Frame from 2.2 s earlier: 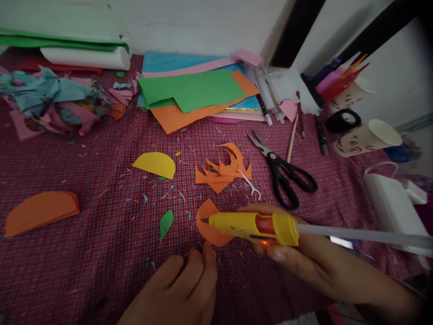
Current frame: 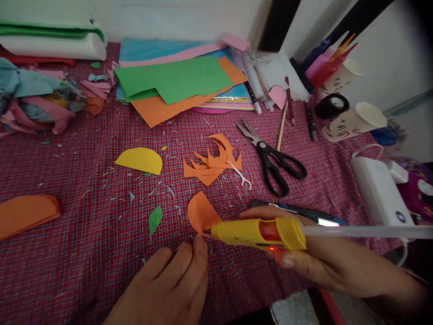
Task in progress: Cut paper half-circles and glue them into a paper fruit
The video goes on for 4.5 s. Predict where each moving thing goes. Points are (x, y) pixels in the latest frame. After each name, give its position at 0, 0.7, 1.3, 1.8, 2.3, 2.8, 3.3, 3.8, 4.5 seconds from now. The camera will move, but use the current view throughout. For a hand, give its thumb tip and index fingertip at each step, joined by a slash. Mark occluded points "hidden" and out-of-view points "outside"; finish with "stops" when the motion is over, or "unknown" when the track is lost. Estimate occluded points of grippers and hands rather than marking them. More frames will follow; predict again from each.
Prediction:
yellow hot glue gun: (268, 235) (287, 230) (255, 216) (291, 195) (340, 176) (329, 186) stops
stack of folded orange paper half-circles: hidden hidden hidden hidden (135, 284) outside hidden hidden hidden
left hand: (200, 274)/(206, 258) (198, 275)/(207, 261) (203, 275)/(206, 259) (195, 270)/(207, 259) (162, 241)/(205, 235) (189, 261)/(249, 261) unknown
right hand: (272, 261)/(242, 221) (293, 253)/(261, 216) (256, 242)/(230, 213) (300, 201)/(280, 224) (332, 194)/(345, 156) (358, 313)/(349, 287) outside unknown

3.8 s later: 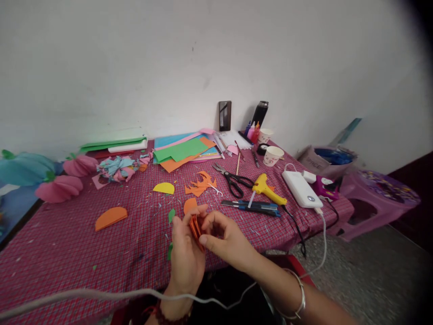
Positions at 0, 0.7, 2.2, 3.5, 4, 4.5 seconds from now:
stack of folded orange paper half-circles: (196, 228) (204, 234) (182, 248) (170, 199) (174, 211) hidden
folded orange paper half-circle: hidden hidden (202, 256) (191, 199) (194, 199) (188, 212)
left hand: (176, 215)/(200, 211) (185, 221)/(212, 213) (200, 245)/(197, 249) (180, 205)/(187, 199) (184, 210)/(191, 203) (169, 226)/(181, 216)
right hand: (198, 240)/(207, 234) (200, 241)/(208, 235) (210, 253)/(208, 254) (210, 200)/(202, 200) (196, 202)/(200, 201) (208, 196)/(202, 197)

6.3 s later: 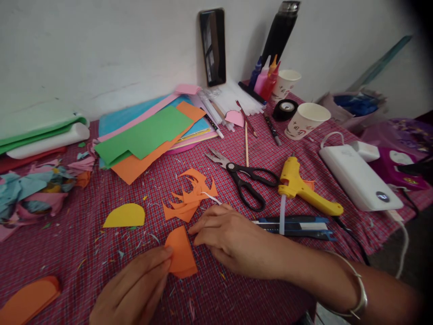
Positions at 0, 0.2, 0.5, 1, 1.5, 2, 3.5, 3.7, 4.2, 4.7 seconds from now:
left hand: (152, 284)/(172, 270) (148, 282)/(171, 268) (156, 274)/(170, 265) (159, 274)/(170, 268) (156, 279)/(173, 271) (160, 273)/(172, 270) (163, 291)/(178, 279) (164, 289)/(179, 280) (162, 291)/(179, 279) (166, 289)/(192, 265)
right hand: (207, 242)/(194, 250) (205, 239)/(191, 247) (199, 235)/(182, 233) (197, 235)/(182, 233) (196, 234)/(183, 232) (196, 242)/(183, 236) (195, 247)/(184, 235) (196, 248)/(184, 236) (196, 247)/(184, 236) (195, 242)/(184, 237)

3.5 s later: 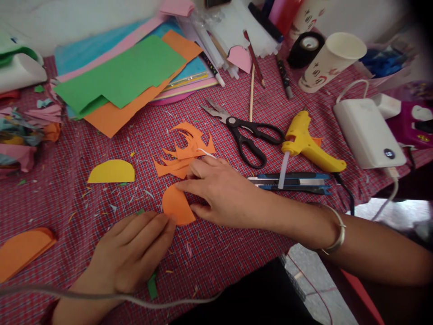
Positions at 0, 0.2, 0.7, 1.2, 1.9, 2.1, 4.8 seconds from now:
yellow hot glue gun: (308, 144) (308, 144) (308, 144) (308, 144) (308, 144) (302, 139) (225, 211)
left hand: (159, 236)/(175, 227) (160, 235)/(176, 229) (159, 237)/(176, 228) (163, 235)/(188, 216) (154, 237)/(183, 225) (147, 230)/(180, 209) (166, 256)/(182, 232)
right hand: (191, 201)/(179, 191) (191, 201)/(179, 191) (192, 201)/(178, 192) (190, 196)/(179, 193) (244, 171)/(222, 150) (300, 155)/(309, 124) (226, 232)/(200, 200)

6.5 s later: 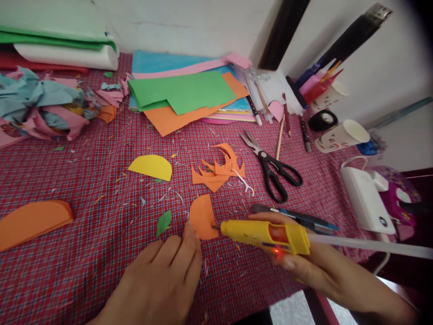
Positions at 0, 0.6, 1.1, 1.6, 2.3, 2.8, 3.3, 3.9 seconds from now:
yellow hot glue gun: (275, 237) (322, 177) (313, 186) stops
stack of folded orange paper half-circles: hidden (137, 252) hidden hidden outside hidden hidden hidden
folded orange paper half-circle: hidden hidden hidden hidden (252, 275) (192, 256) (200, 237) (207, 220)
left hand: (176, 264)/(199, 244) (183, 237)/(192, 214) unknown
right hand: (275, 260)/(251, 223) (317, 193)/(321, 157) (321, 296)/(308, 277) outside (275, 295)/(266, 288) (250, 246)/(241, 253) (236, 222)/(223, 225) (233, 220)/(223, 224)

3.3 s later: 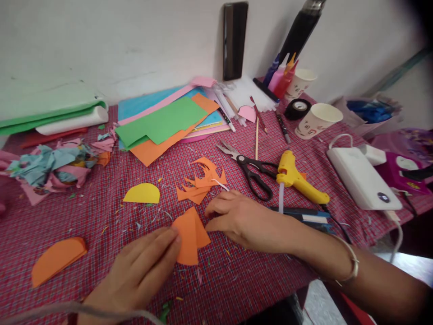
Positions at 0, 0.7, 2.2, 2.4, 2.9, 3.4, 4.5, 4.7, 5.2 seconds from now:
folded orange paper half-circle: (183, 250) (193, 232) (194, 229) (194, 228) (195, 228) (194, 228) (189, 231) stops
right hand: (218, 229)/(208, 234) (215, 227)/(208, 233) (219, 223)/(201, 225) (219, 224)/(201, 226) (219, 226)/(202, 229) (219, 229)/(203, 235) (206, 233)/(190, 226) (239, 212)/(219, 198) (297, 184)/(298, 173)

